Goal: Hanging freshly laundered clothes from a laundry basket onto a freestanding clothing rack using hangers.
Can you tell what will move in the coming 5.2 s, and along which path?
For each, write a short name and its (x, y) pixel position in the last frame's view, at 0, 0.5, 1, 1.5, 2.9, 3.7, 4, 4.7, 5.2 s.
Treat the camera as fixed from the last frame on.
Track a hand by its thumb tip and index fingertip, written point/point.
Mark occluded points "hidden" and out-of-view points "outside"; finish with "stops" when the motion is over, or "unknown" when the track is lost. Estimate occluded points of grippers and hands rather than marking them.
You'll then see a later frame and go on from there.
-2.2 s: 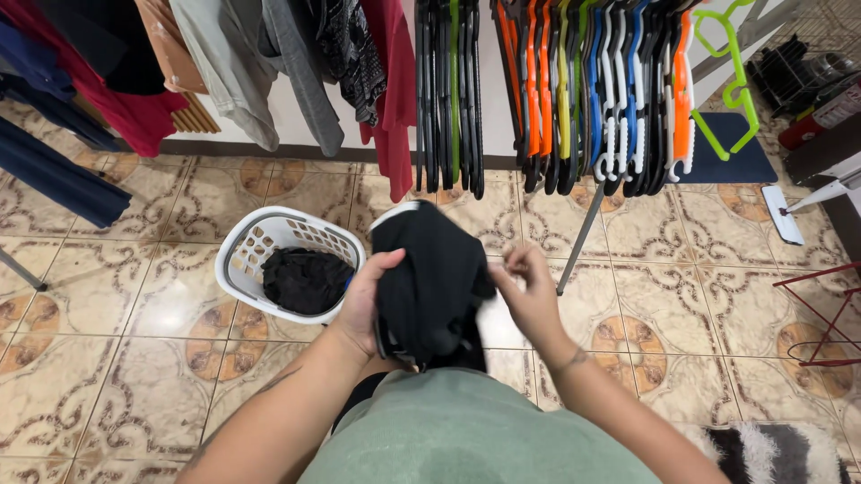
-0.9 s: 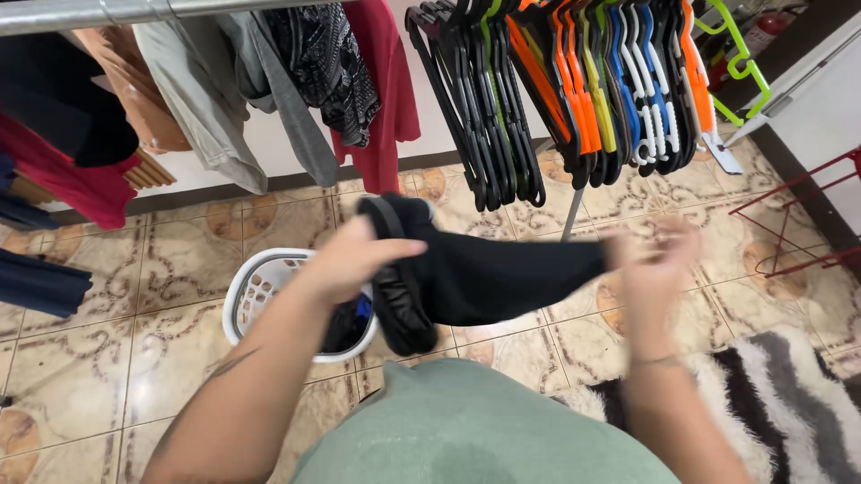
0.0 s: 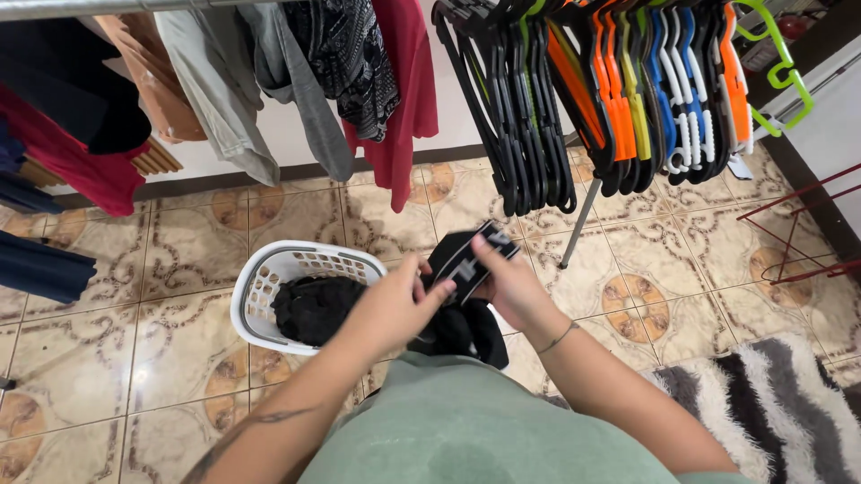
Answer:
black shorts with white trim: (461, 296) (459, 259) (429, 270) (450, 302) (432, 276) (477, 298) (518, 282) (596, 303) (519, 317)
left hand: (448, 283)/(427, 280) (420, 274)/(411, 242) (414, 226)/(446, 230) (415, 322)/(411, 278) (341, 237)/(371, 234) (457, 263)/(434, 312) (566, 267)/(558, 315) (569, 288)/(564, 264) (520, 282)/(509, 260)
right hand: (481, 240)/(469, 248) (526, 209)/(503, 210) (491, 252)/(466, 242) (511, 251)/(498, 245) (555, 259)/(517, 255) (590, 280)/(586, 267) (576, 317)/(570, 265) (608, 284)/(601, 286) (518, 141)/(534, 129)

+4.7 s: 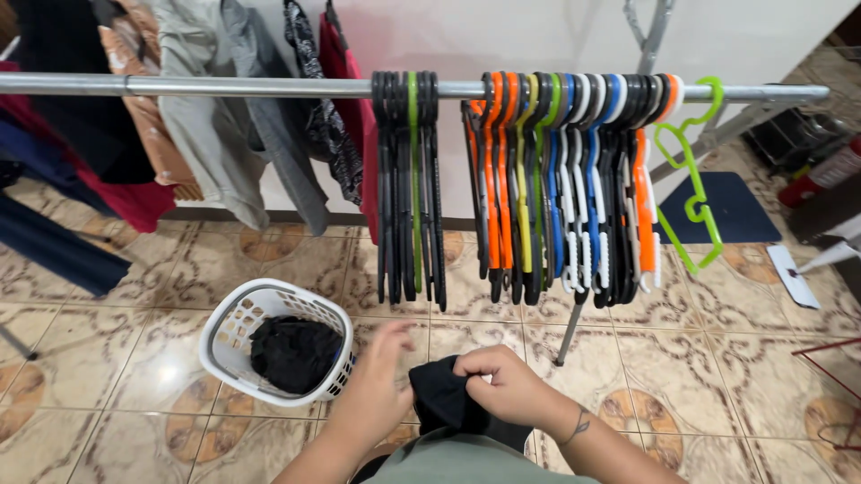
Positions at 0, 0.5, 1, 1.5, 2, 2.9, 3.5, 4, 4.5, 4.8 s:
black shorts with white trim: (455, 397) (347, 393) (226, 342) (219, 309) (186, 311) (199, 298) (227, 309) (219, 303) (267, 318) (263, 330)
black plastic hanger: hidden hidden (385, 176) (342, 243) (307, 269) (228, 163) (215, 279) (215, 266) (269, 274) (257, 324)
left hand: (416, 373)/(410, 345) (357, 356)/(358, 330) (217, 277)/(224, 249) (213, 232)/(226, 227) (206, 208)/(202, 207) (136, 219)/(116, 167) (160, 296)/(168, 274) (147, 267)/(147, 241) (194, 324)/(199, 279) (209, 316)/(224, 292)
right hand: (474, 378)/(466, 379) (364, 215)/(378, 205) (391, 182)/(395, 157) (399, 294)/(401, 274) (368, 307)/(367, 285) (308, 326)/(300, 313) (340, 284)/(331, 263) (313, 305)/(319, 289) (340, 322)/(350, 304) (336, 353)/(337, 337)

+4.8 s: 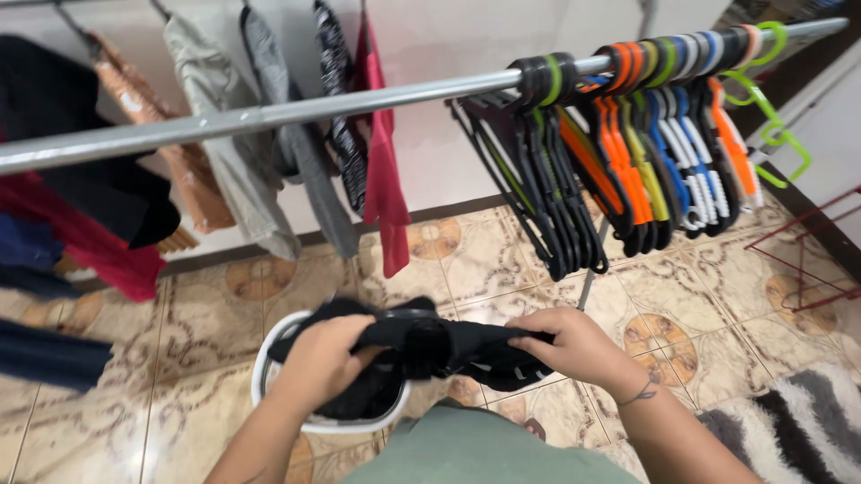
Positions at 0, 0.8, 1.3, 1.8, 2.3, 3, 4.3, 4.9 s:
black shorts with white trim: (437, 347) (498, 307) (666, 300) (674, 252) (586, 241) (505, 297) (660, 245) (592, 113)
black plastic hanger: (428, 343) (558, 279) outside outside (740, 130) (628, 173) (732, 135) outside
bunch of multicolored hangers: (626, 155) (626, 155) (626, 155) (595, 144) (545, 140) (429, 183) (314, 221) (314, 221)
lime green plastic hanger: (774, 128) (774, 128) (774, 128) (774, 128) (717, 33) (586, 102) (495, 157) (495, 157)
left hand: (381, 350)/(384, 322) (528, 307)/(500, 284) (678, 277)/(652, 224) (546, 194)/(488, 152) (535, 182)/(457, 145) (420, 214)/(356, 171) (662, 216)/(634, 189) (613, 60)/(593, 39)
right hand: (516, 345)/(505, 331) (540, 333)/(530, 319) (740, 283)/(744, 261) (752, 169)/(780, 120) (641, 172)/(654, 114) (550, 217)/(548, 178) (666, 222)/(664, 217) (605, 69)/(603, 53)

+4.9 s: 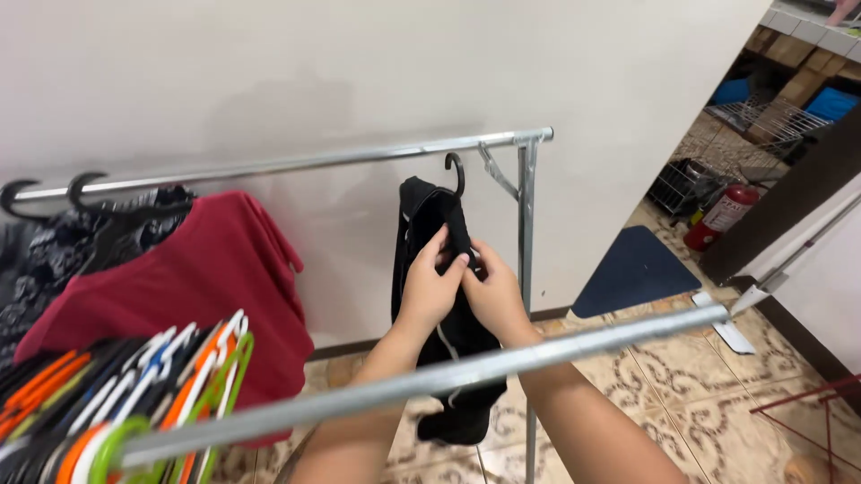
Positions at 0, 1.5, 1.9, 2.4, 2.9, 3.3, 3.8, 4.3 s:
black shorts with white trim: (448, 316) (437, 258) stops
black plastic hanger: (455, 215) hidden hidden hidden (350, 199) (350, 199) (350, 199) hidden
bunch of multicolored hangers: (121, 397) (121, 397) (121, 397) (121, 397) (257, 379) (215, 409) (12, 461) outside
lime green plastic hanger: (209, 410) (209, 410) (209, 410) (209, 410) (281, 444) outside outside outside
left hand: (465, 257)/(447, 226) outside/(407, 475) outside outside outside outside outside outside
right hand: (460, 265)/(464, 240) outside outside (370, 430)/(374, 402) (241, 376)/(276, 310) (175, 433)/(216, 344) outside outside

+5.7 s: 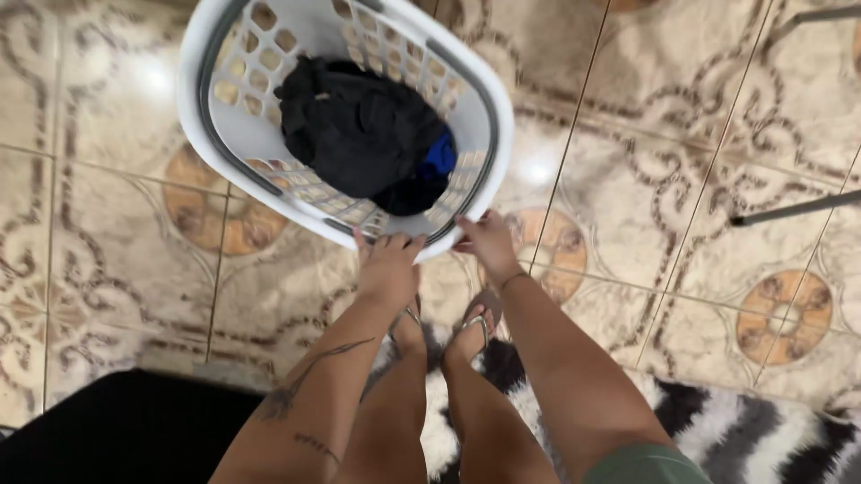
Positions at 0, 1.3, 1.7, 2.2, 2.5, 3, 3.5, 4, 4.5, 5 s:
white laundry basket: (347, 121) (448, 255) stops
plain black garment: (361, 128) (420, 251) outside outside outside outside hidden outside outside outside
left hand: (417, 268)/(424, 239) (430, 350)/(431, 313) outside unknown
right hand: (462, 219)/(466, 218) (496, 352)/(525, 313) outside outside unknown

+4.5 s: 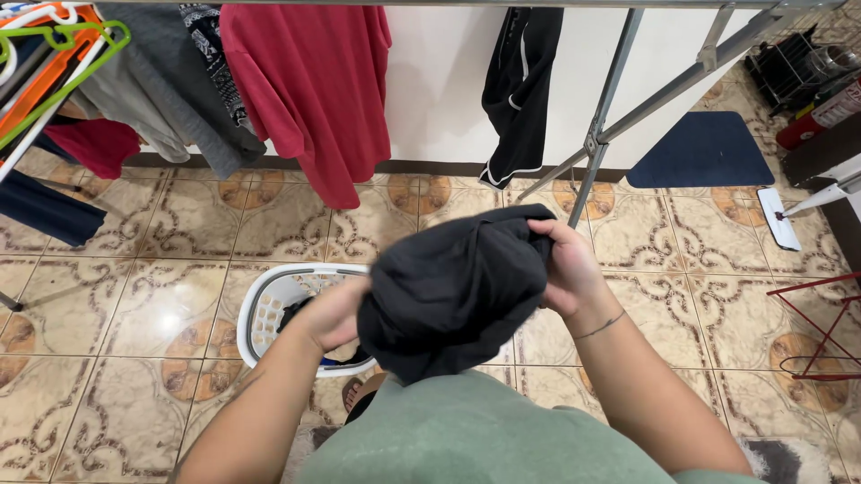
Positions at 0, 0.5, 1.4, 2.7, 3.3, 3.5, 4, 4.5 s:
lime green plastic hanger: (65, 70) (65, 70) (65, 70) (65, 70) (65, 70) (65, 70) (65, 70) outside
plain black garment: (455, 293) (455, 291) (436, 309) (340, 291) (346, 257) (317, 267) (227, 279) (120, 248)
left hand: (388, 290)/(409, 287) (423, 319)/(419, 315) (370, 393)/(357, 377) (245, 259)/(228, 245) (236, 297)/(249, 262) (231, 321)/(218, 285) (155, 327)/(143, 297) (107, 323)/(106, 292)
right hand: (537, 222)/(504, 224) (490, 277)/(465, 239) (537, 205)/(537, 222) (444, 311)/(464, 297) (450, 217)/(450, 205) (417, 210)/(406, 209) (146, 148)/(155, 149) (59, 100)/(75, 110)

